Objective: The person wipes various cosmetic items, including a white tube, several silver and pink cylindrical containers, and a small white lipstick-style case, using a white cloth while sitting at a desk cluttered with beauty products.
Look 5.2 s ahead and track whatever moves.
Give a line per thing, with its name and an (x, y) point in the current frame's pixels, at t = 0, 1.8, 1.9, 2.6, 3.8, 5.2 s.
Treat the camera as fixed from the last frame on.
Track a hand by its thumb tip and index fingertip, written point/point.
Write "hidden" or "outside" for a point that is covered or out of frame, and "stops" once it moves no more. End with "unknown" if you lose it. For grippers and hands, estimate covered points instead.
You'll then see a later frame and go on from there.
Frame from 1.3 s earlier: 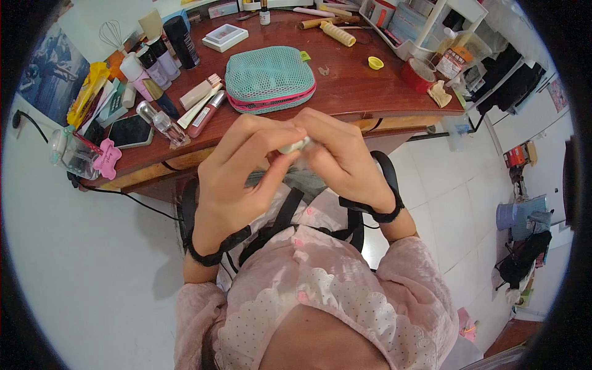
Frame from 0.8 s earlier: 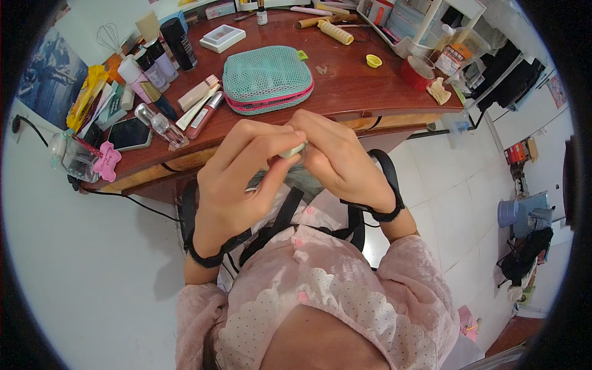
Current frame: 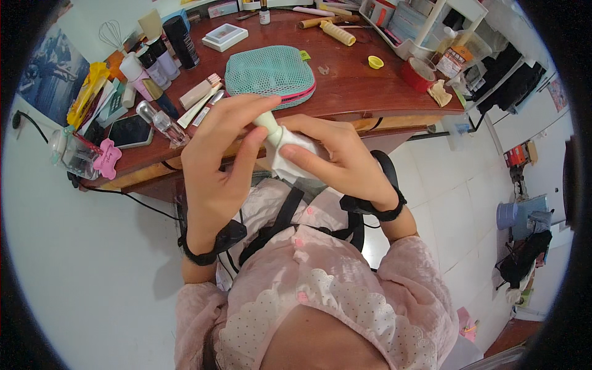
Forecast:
white wiping cloth: (296, 157) (326, 147) (328, 149) (336, 143) (298, 155) (204, 139)
small pale green-white cosmetic tube: (272, 129) (281, 134) (286, 136) (294, 135) (280, 140) (154, 139)
left hand: (259, 126)/(271, 98) (258, 137)/(250, 113) (259, 137)/(250, 113) (258, 129)/(257, 119) (268, 149)/(266, 126) (150, 130)/(139, 118)
right hand: (290, 147)/(278, 126) (317, 147)/(313, 125) (325, 153)/(315, 132) (345, 135)/(321, 115) (283, 156)/(284, 127) (201, 120)/(199, 120)

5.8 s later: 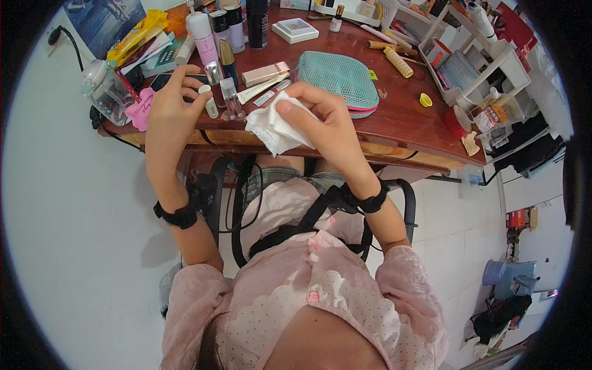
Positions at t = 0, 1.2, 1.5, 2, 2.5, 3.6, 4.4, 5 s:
white wiping cloth: (278, 125) (332, 130) (329, 133) (352, 141) (349, 140) (368, 117) (396, 143) (398, 149)
slim silver and pink lip gloss tube: hidden hidden hidden hidden hidden (339, 82) (369, 135) (364, 139)
teal mesh makeup pouch with pink zipper: (339, 80) (339, 80) (339, 80) (340, 81) (338, 79) (351, 84) stops
left hand: (207, 91)/(198, 69) (327, 114)/(325, 103) (323, 107)/(322, 101) (322, 107)/(329, 81) (322, 104)/(328, 68) (333, 108)/(333, 106) (352, 138)/(350, 127) (353, 145)/(351, 132)
right hand: (278, 107)/(276, 106) (367, 98)/(328, 94) (344, 132)/(333, 112) (370, 127)/(361, 96) (363, 123)/(350, 96) (389, 110)/(384, 92) (413, 118)/(392, 109) (413, 133)/(398, 129)

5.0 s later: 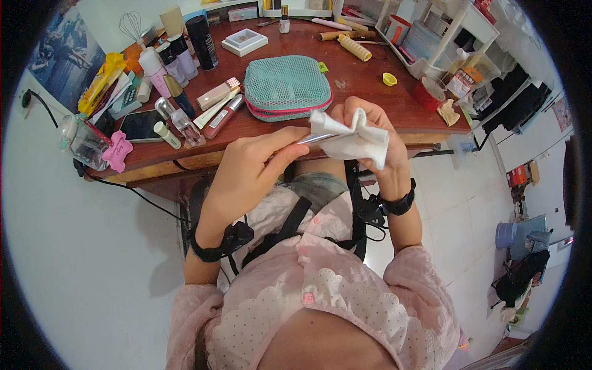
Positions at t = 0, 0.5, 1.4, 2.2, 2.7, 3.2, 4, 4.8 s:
white wiping cloth: (352, 141) (345, 133) (330, 120) (321, 120) (322, 117) (331, 107) (306, 122) (294, 138)
slim silver and pink lip gloss tube: (313, 139) (317, 136) (301, 130) (316, 129) (325, 126) (334, 116) (338, 103) (326, 113)
left hand: (302, 147)/(302, 133) (301, 146)/(300, 141) (301, 133)/(301, 112) (305, 150)/(310, 143) (314, 146)/(314, 135) (306, 143)/(307, 134) (321, 143)/(293, 106) (272, 112)/(284, 106)
right hand: (364, 120)/(348, 119) (363, 117)/(344, 105) (338, 109)/(328, 103) (341, 108)/(328, 105) (338, 105)/(329, 108) (350, 94)/(341, 98) (324, 111)/(316, 117) (312, 126)/(307, 121)

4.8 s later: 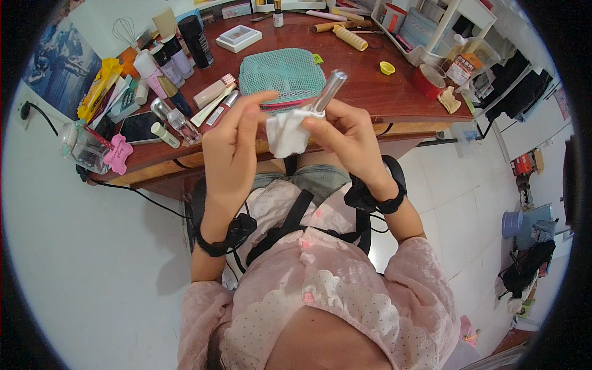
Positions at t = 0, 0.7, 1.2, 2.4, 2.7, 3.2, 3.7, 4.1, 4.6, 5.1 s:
white wiping cloth: (289, 130) (281, 160) (291, 148) (321, 163) (328, 153) (322, 153) (316, 156) (300, 160) (309, 165) (297, 167)
slim silver and pink lip gloss tube: (320, 104) (281, 122) (251, 123) (273, 117) (269, 114) (265, 113) (266, 111) (272, 103) (271, 122) (278, 135)
left hand: (264, 106)/(276, 99) (286, 128)/(279, 116) (253, 110)/(238, 108) (273, 115)/(285, 108) (274, 115)/(284, 104) (271, 112)/(281, 101) (272, 113)/(281, 103) (290, 118)/(283, 102) (248, 107)/(249, 86) (272, 123)/(250, 119)
right hand: (307, 117)/(301, 113) (289, 150)/(288, 135) (290, 138)/(293, 118) (316, 147)/(301, 125) (324, 123)/(305, 114) (325, 131)/(327, 120) (322, 133)/(325, 120) (294, 137)/(299, 120) (298, 148)/(300, 136) (293, 152)/(298, 137)

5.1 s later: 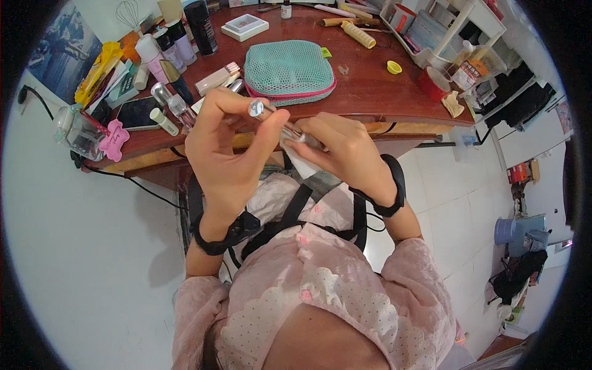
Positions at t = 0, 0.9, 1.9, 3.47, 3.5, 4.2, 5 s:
white wiping cloth: (302, 162) (300, 175) (306, 169) (308, 167) (308, 167) (313, 126) (333, 114)
slim silver and pink lip gloss tube: (285, 127) (293, 130) (293, 123) (308, 140) (308, 140) (324, 124) (342, 106)
left hand: (281, 114)/(259, 108) (276, 120)/(294, 89) (312, 125)/(298, 104) (304, 134)/(298, 114) (302, 132)/(296, 110) (323, 147)/(293, 107) (310, 132)/(322, 138)
right hand: (298, 146)/(304, 130) (298, 161)/(298, 143) (299, 149)/(296, 126) (307, 151)/(301, 129) (306, 151)/(300, 129) (324, 116)/(333, 105) (344, 113)/(336, 90)

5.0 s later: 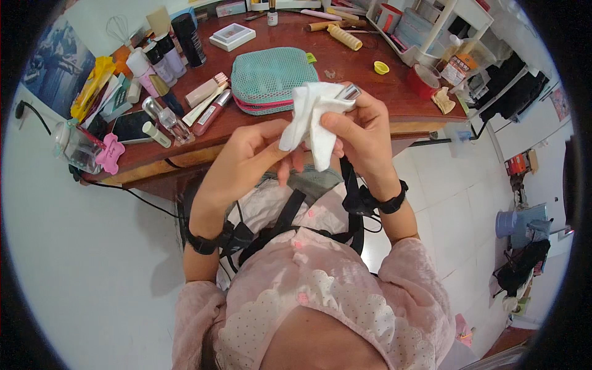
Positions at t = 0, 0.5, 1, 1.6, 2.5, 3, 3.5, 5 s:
white wiping cloth: (314, 120) (315, 106) (311, 137) (301, 141) (228, 126) (208, 129) (212, 127) (290, 123)
slim silver and pink lip gloss tube: (324, 111) (288, 125) (283, 139) (278, 138) (122, 145) (147, 128) (144, 129) (138, 132)
left hand: (294, 139)/(307, 144) (276, 137)/(268, 120) (282, 143)/(276, 137) (271, 142)/(263, 136) (120, 144)/(118, 140) (146, 127)/(144, 123) (146, 131)/(141, 125) (269, 116)/(264, 111)
right hand: (324, 118)/(316, 96) (331, 104)/(322, 91) (340, 112)/(311, 121) (324, 123)/(307, 122) (246, 108)/(235, 104) (222, 109)/(208, 104) (224, 108)/(214, 104) (309, 112)/(300, 94)

